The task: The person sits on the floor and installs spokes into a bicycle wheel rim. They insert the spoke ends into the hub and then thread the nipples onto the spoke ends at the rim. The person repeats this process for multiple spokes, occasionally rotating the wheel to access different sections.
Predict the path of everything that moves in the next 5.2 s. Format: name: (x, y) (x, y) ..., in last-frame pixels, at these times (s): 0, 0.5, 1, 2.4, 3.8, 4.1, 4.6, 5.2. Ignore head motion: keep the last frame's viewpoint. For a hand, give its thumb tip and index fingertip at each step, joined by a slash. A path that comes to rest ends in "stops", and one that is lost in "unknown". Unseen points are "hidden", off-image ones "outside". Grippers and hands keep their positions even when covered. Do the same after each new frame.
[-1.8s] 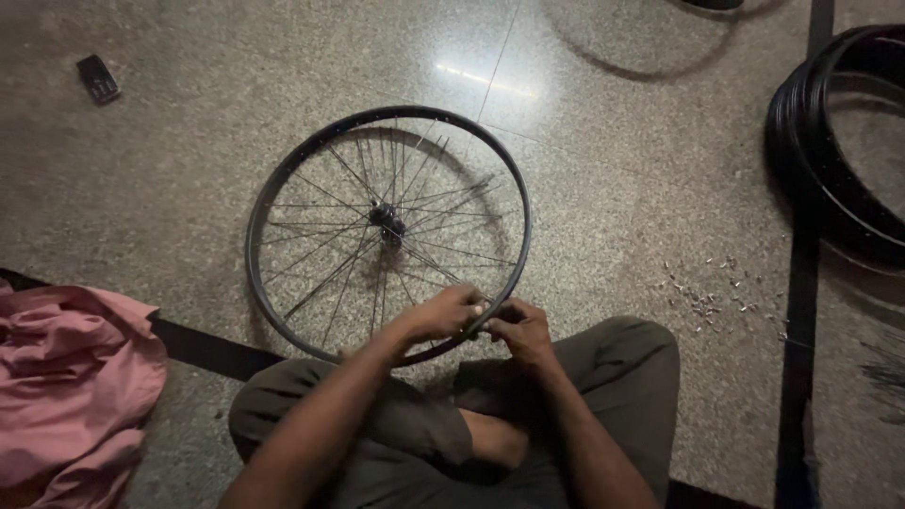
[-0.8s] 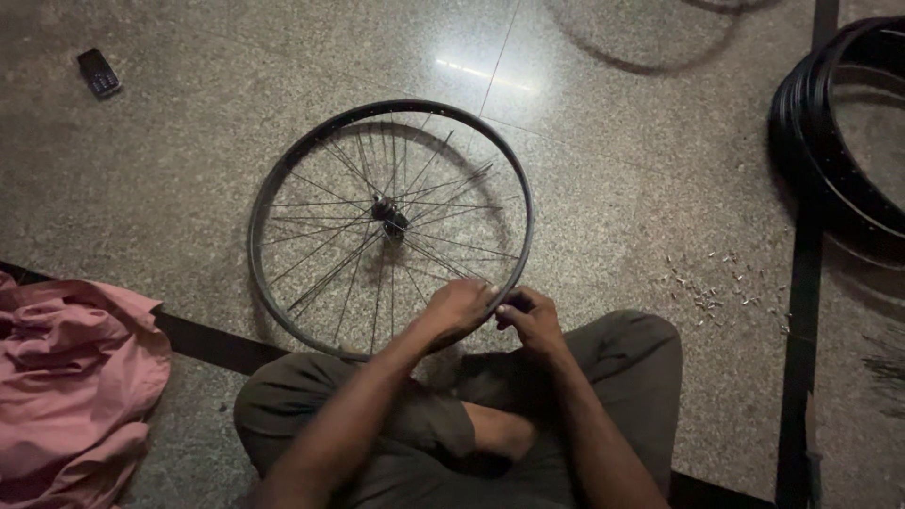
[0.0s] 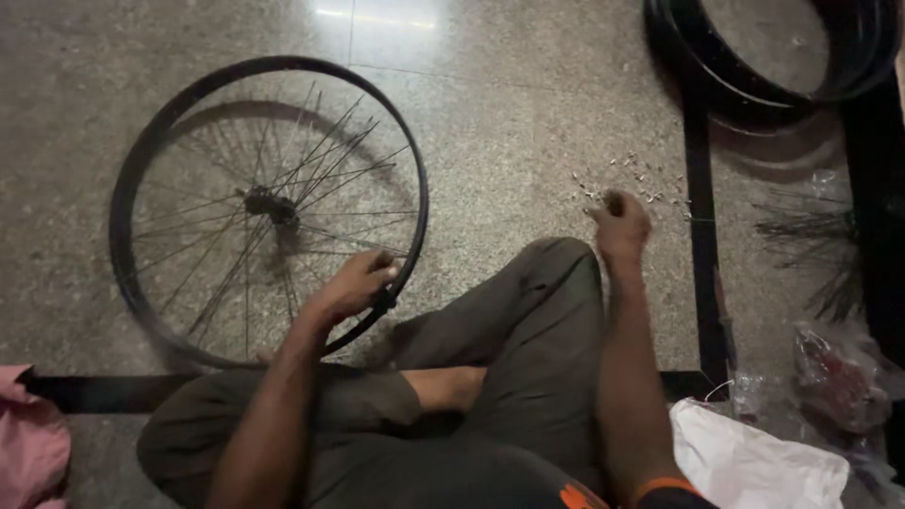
black bicycle wheel with loose spokes: (270, 209) (289, 206) (286, 206) (266, 204) (270, 210) (278, 204) stops
left hand: (394, 268)/(392, 272) (404, 268)/(394, 284) (381, 269)/(384, 273) (378, 260)/(375, 265) (389, 299)/(384, 289) (403, 279)/(398, 286) (394, 274)/(390, 282) (395, 276)/(391, 279)
right hand: (590, 212)/(608, 199) (581, 199)/(622, 179) (583, 210)/(582, 183) (413, 280)/(411, 276) (404, 288)/(411, 279) stops

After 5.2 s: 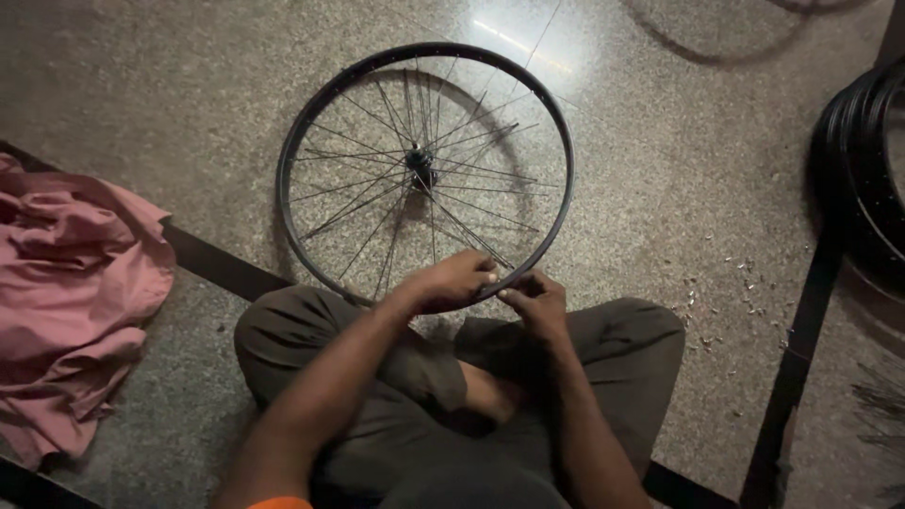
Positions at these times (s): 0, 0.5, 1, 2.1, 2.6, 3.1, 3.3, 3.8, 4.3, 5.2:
black bicycle wheel with loose spokes: (423, 173) (419, 175) (426, 181) (416, 188) (408, 174) (409, 172) (407, 167) stops
left hand: (495, 279)/(488, 280) (493, 285)/(485, 285) (496, 290)/(484, 292) (471, 199)/(469, 204) (452, 184)/(453, 185) (447, 199)/(457, 202) (469, 231)/(476, 235) (491, 259)/(490, 264) (496, 240)/(488, 242) (493, 244)/(481, 247)
right hand: (502, 295)/(509, 289) (530, 285)/(528, 281) (587, 255)/(585, 251) (537, 262)/(537, 266) (520, 269)/(523, 277) (520, 265)/(522, 271) (518, 263)/(520, 269) (527, 266)/(524, 261) (509, 273)/(512, 268) (500, 271)/(506, 264)

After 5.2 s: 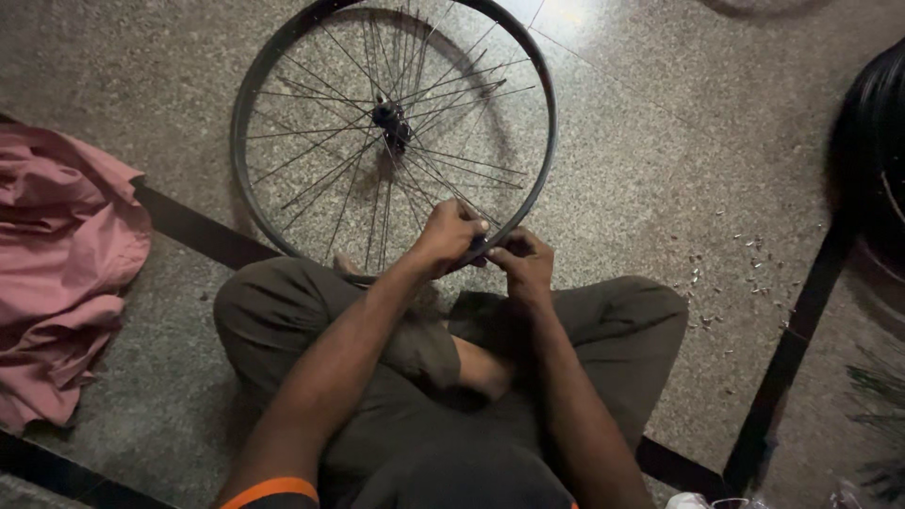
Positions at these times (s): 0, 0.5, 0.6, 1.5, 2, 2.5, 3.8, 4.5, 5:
black bicycle wheel with loose spokes: (392, 130) (390, 129) (387, 131) (388, 137) (389, 139) (401, 140) (415, 117) (414, 118) (415, 131)
left hand: (485, 223)/(472, 226) (485, 234)/(469, 241) (484, 237)/(472, 242) (487, 235)/(473, 240) (483, 236)/(470, 240) (483, 245)/(474, 252) (472, 230)/(462, 215) (485, 223)/(481, 218) (488, 229)/(483, 233)
right hand: (491, 253)/(497, 245) (488, 257)/(491, 249) (488, 257)/(491, 250) (547, 238)/(538, 229) (550, 234)/(552, 222) (537, 231)/(535, 222) (510, 258)/(506, 252) (487, 256)/(489, 250) (491, 259)/(493, 254)

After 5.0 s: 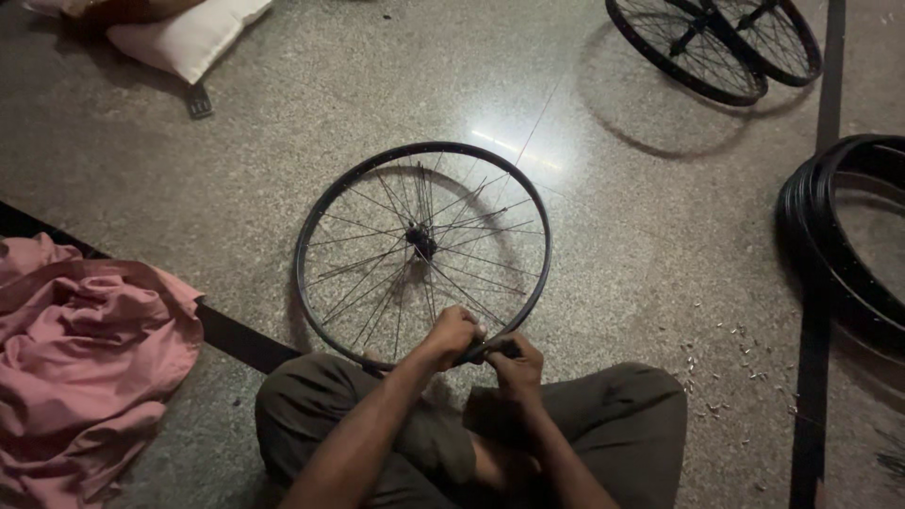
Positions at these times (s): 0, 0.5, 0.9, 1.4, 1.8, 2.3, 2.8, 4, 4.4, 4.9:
black bicycle wheel with loose spokes: (421, 249) (421, 250) (421, 250) (422, 253) (422, 255) (424, 252) (422, 251) (424, 248) (418, 242) (410, 233)
left hand: (486, 328)/(481, 332) (484, 328)/(479, 328) (484, 327)/(479, 325) (483, 332)/(467, 324) (497, 342)/(489, 345) (497, 335)/(488, 342) (494, 338)/(483, 339) (472, 351)/(461, 350) (456, 261)/(449, 267) (450, 234)/(445, 225)
right hand: (490, 353)/(491, 348) (490, 354)/(501, 350) (490, 355)/(493, 348) (491, 353)/(493, 347) (498, 352)/(500, 348) (503, 348)/(504, 344) (542, 340)/(537, 331) (529, 321)/(530, 320) (516, 327)/(517, 330) (498, 336)/(500, 339)

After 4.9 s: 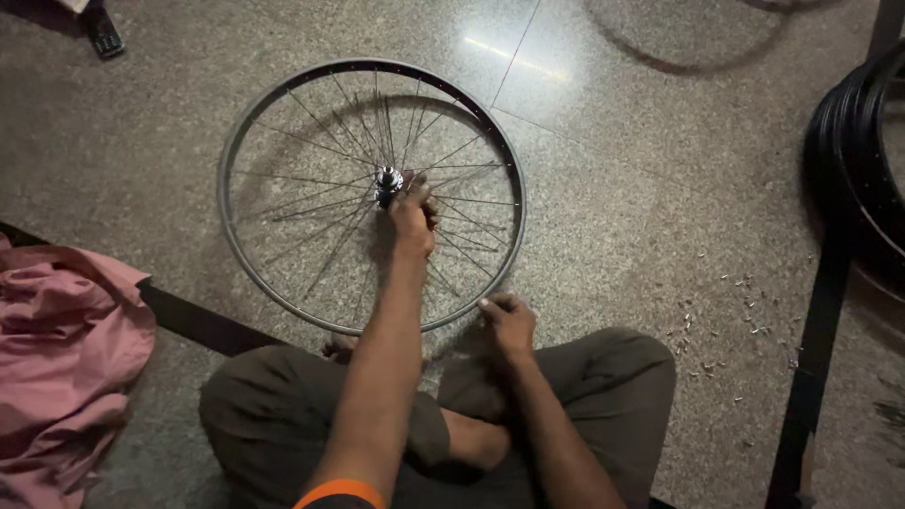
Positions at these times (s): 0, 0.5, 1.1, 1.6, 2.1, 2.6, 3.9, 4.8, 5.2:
black bicycle wheel with loose spokes: (379, 191) (379, 192) (377, 190) (394, 205) (376, 195) (378, 209) (384, 219) stops
left hand: (425, 190)/(419, 179) (422, 226)/(427, 236) (418, 229)/(428, 233) (465, 293)/(459, 293) (456, 283)/(447, 279) (474, 284)/(467, 283) (475, 288)/(457, 288) (486, 293)/(480, 294) (487, 289)/(478, 293)
right hand: (483, 301)/(485, 303) (481, 300)/(484, 304) (475, 297)/(477, 305) (505, 293)/(506, 292) (490, 312)/(487, 306) (478, 320)/(478, 315) (484, 311)/(487, 303) (492, 306)/(493, 301) (493, 303)/(494, 300)

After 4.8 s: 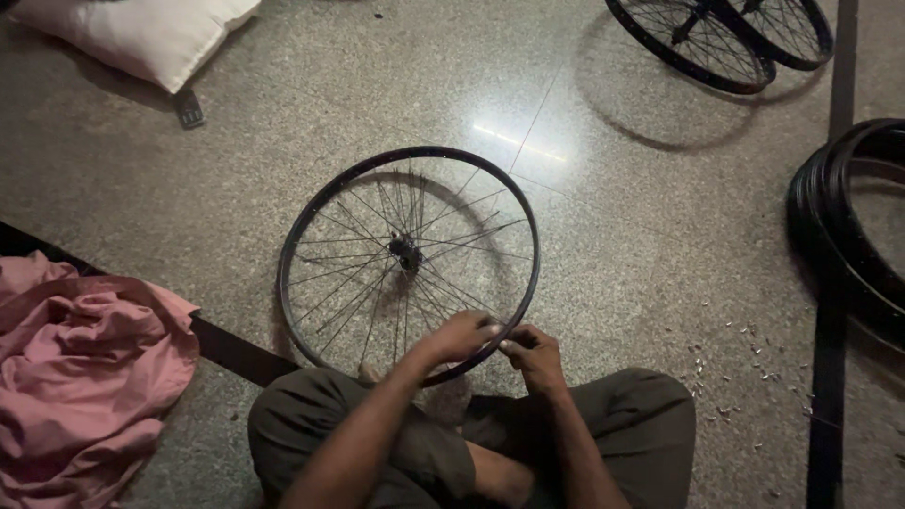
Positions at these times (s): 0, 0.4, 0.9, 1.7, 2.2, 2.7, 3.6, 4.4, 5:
left hand: (497, 330)/(491, 333) (498, 326)/(489, 331) (496, 329)/(486, 339) (484, 353)/(471, 356) (489, 321)/(487, 319) (493, 330)/(488, 327) (496, 329)/(485, 328) (506, 326)/(497, 334) (506, 326)/(496, 337)
right hand: (502, 344)/(504, 339) (503, 341)/(505, 338) (550, 329)/(544, 320) (524, 331)/(524, 334) (512, 339)/(511, 344) stops

